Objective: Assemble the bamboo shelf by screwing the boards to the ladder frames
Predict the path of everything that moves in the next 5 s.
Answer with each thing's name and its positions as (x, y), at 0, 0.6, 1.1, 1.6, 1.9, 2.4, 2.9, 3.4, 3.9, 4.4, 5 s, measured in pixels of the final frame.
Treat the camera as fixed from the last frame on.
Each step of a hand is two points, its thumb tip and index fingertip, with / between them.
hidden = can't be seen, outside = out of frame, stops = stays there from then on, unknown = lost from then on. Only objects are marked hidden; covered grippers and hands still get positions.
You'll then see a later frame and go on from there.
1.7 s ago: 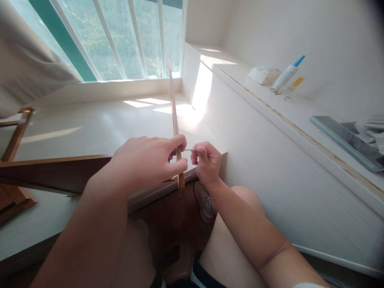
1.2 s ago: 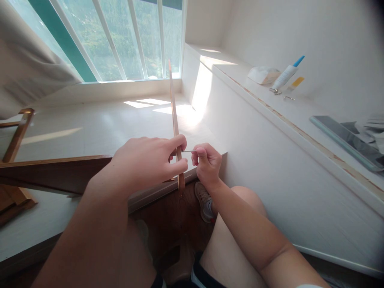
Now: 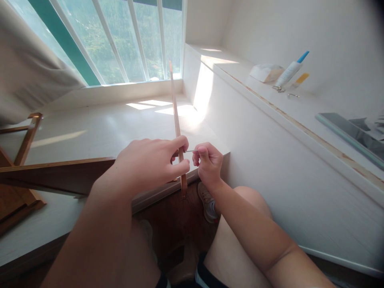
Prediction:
small metal hex key: (192, 151) (192, 152) (192, 153) (188, 159) (195, 149) stops
right hand: (201, 147)/(195, 157) (201, 147)/(196, 157) (200, 149)/(195, 159) (181, 165)/(179, 172) (207, 145)/(200, 155) (202, 146)/(195, 155) (202, 143)/(197, 163) (200, 146)/(197, 161) (201, 149)/(198, 161) (203, 148)/(199, 160) (202, 152)/(199, 159)

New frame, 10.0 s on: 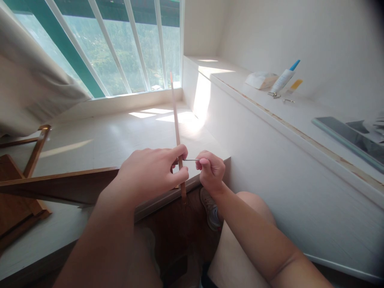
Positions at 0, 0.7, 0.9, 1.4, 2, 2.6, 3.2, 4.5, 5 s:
right hand: (202, 159)/(197, 168) (202, 158)/(197, 165) (202, 158)/(197, 167) (202, 156)/(198, 171) (200, 149)/(199, 171) (204, 145)/(207, 167) (199, 156)/(200, 169) (199, 150)/(203, 171) (206, 148)/(209, 167)

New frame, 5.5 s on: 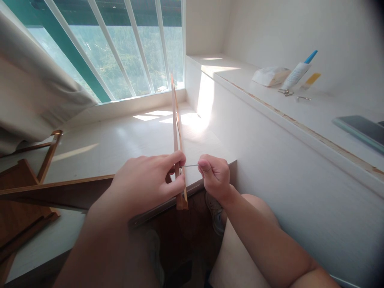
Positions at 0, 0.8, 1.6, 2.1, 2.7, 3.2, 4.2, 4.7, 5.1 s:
right hand: (200, 162)/(205, 178) (199, 166)/(198, 174) (199, 165)/(200, 175) (200, 161)/(203, 182) (198, 153)/(205, 178) (199, 160)/(205, 179) (197, 169)/(198, 175) (200, 166)/(198, 174) (200, 160)/(201, 180)

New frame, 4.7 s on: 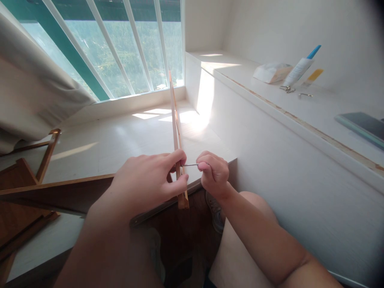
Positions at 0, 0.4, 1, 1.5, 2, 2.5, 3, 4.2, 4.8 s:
right hand: (200, 164)/(198, 173) (201, 159)/(201, 179) (200, 151)/(206, 179) (204, 156)/(208, 177) (202, 159)/(207, 178) (199, 162)/(205, 176) (201, 159)/(207, 178) (201, 157)/(208, 177) (198, 164)/(206, 176)

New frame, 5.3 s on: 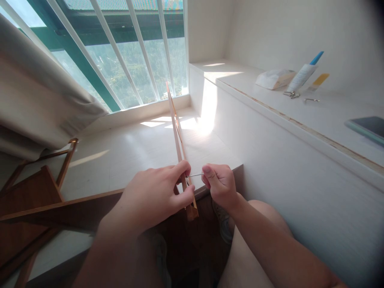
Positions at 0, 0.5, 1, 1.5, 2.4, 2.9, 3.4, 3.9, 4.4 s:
right hand: (204, 167)/(211, 187) (203, 163)/(212, 187) (209, 160)/(217, 183) (203, 165)/(212, 185) (204, 169)/(211, 187) (204, 166)/(212, 188) (205, 165)/(213, 189) (206, 165)/(214, 185) (203, 170)/(212, 186)

